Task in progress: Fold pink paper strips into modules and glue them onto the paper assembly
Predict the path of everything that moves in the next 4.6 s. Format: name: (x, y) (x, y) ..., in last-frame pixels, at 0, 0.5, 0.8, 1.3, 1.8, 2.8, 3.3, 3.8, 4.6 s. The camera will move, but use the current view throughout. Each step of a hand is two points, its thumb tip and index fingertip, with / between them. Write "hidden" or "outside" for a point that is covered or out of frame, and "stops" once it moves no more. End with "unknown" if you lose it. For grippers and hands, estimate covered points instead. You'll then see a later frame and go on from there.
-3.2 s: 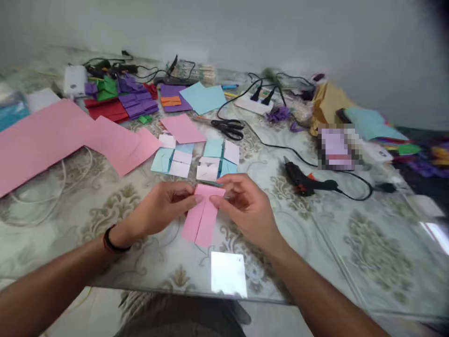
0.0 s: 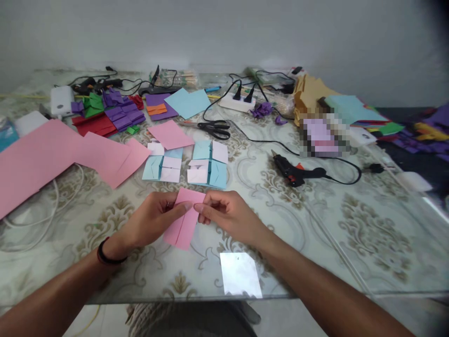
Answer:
folded pink paper strip: (184, 219) (185, 230) (186, 235) (187, 235) (192, 243) (189, 224) (198, 222) (192, 230) (198, 232)
right hand: (191, 207)/(202, 217) (194, 205)/(199, 213) (194, 209)/(197, 214) (193, 210)/(194, 213) (198, 215)/(200, 219) (198, 210)/(202, 214) (201, 204)/(207, 209) (198, 204)/(204, 211) (188, 211)/(194, 214)

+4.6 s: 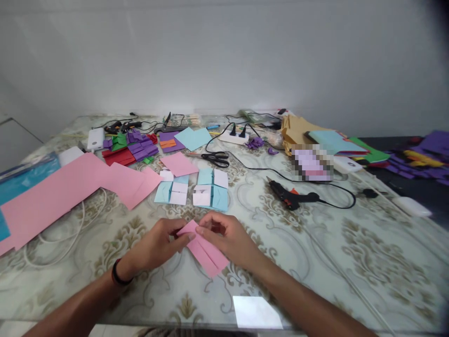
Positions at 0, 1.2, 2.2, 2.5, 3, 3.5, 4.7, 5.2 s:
folded pink paper strip: (204, 249) (205, 247) (197, 235) (199, 237) stops
left hand: (192, 232)/(179, 244) (200, 219)/(196, 217) (195, 222)/(192, 221) (198, 228)/(201, 228) (199, 229)/(199, 232) (200, 228)/(201, 232) (198, 230)/(197, 238) (195, 230)/(176, 240)
right hand: (195, 228)/(200, 232) (206, 256)/(191, 252) (197, 236)/(208, 232) (197, 237)/(198, 221) (197, 234)/(199, 226) (197, 227)/(211, 235) (203, 224)/(208, 233) (200, 225)/(206, 234)

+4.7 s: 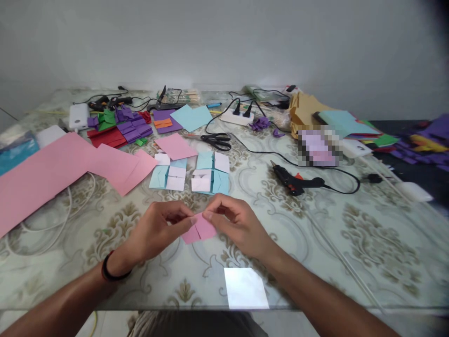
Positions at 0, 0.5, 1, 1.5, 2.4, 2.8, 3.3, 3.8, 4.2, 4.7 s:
folded pink paper strip: (199, 228) (196, 227) (194, 227) (193, 224) (196, 227) (196, 230) (195, 231) (180, 221) (194, 227) (198, 236)
left hand: (197, 218)/(196, 226) (194, 217)/(172, 228) (195, 220)/(174, 227) (195, 216)/(180, 231) (197, 220)/(177, 230) (197, 217)/(176, 231) (197, 217)/(188, 233) (181, 203)/(177, 219) (194, 213)/(196, 222) (194, 226)/(194, 229)
right hand: (203, 212)/(209, 221) (199, 213)/(206, 222) (197, 215)/(202, 221) (200, 210)/(201, 216) (203, 211)/(204, 218) (201, 212)/(203, 218) (200, 216)/(203, 221) (211, 214)/(214, 216) (203, 217)/(205, 220) (200, 228)/(204, 230)

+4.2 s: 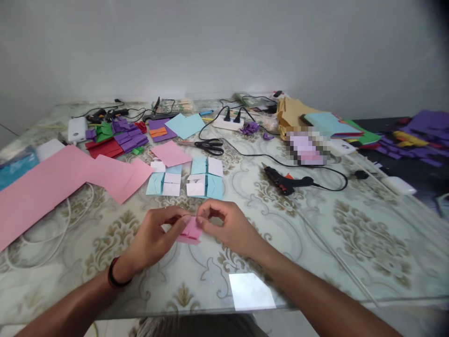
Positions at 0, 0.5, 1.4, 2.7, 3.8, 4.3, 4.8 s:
folded pink paper strip: (189, 230) (193, 239) (190, 239) (195, 205) (190, 208) (189, 208) (194, 213)
left hand: (189, 217)/(191, 225) (189, 230)/(190, 233) (190, 224)/(189, 236) (182, 213)/(186, 207) (180, 219)/(177, 211) (179, 218)/(178, 218) (185, 220)/(185, 224)
right hand: (198, 220)/(199, 223) (195, 231)/(198, 233) (200, 230)/(202, 232) (204, 215)/(197, 201) (206, 216)/(200, 209) (204, 209)/(205, 213) (197, 218)/(201, 223)

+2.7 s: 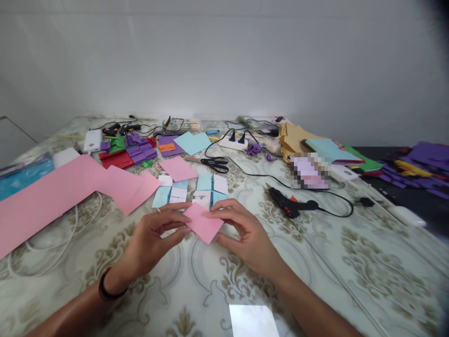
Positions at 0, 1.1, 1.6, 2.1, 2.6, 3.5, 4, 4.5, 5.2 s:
folded pink paper strip: (203, 222) (199, 225) (198, 225) (202, 231) (204, 230) (201, 230) (193, 231) (194, 240) (195, 247)
left hand: (190, 229)/(194, 224) (188, 235)/(186, 227) (187, 234)/(187, 234) (193, 237)/(192, 241) (190, 232)/(188, 234) (195, 235)/(194, 239) (195, 239)/(198, 235) (196, 246)/(203, 244) (193, 252)/(198, 254)
right hand: (211, 233)/(205, 218) (215, 234)/(209, 227) (212, 227)/(213, 231) (206, 236)/(209, 241) (206, 233)/(218, 245) (202, 235)/(208, 243) (205, 236)/(204, 239) (205, 243)/(205, 242) (207, 249)/(208, 244)

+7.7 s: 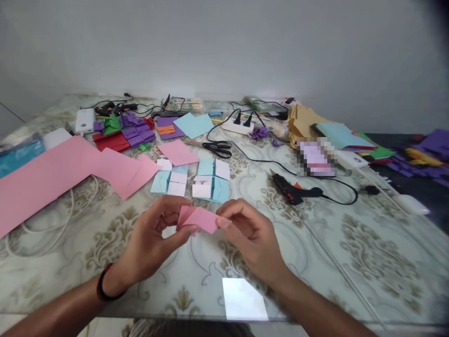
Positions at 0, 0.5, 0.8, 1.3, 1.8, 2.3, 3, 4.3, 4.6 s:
folded pink paper strip: (197, 220) (196, 220) (195, 219) (192, 216) (199, 218) (203, 217) (200, 230) (194, 227) (197, 226)
left hand: (194, 228)/(191, 206) (190, 222)/(189, 205) (197, 226)/(197, 222) (194, 219)/(190, 231) (197, 221)/(197, 234) (196, 217)/(193, 238) (185, 227)/(202, 225) (191, 224)/(199, 219) (188, 225)/(197, 227)
right hand: (217, 218)/(220, 226) (203, 220)/(203, 234) (203, 222)/(204, 236) (205, 219)/(206, 230) (203, 222)/(205, 233) (202, 220)/(205, 232) (216, 220)/(210, 222) (210, 225)/(204, 232) (211, 227)/(205, 234)

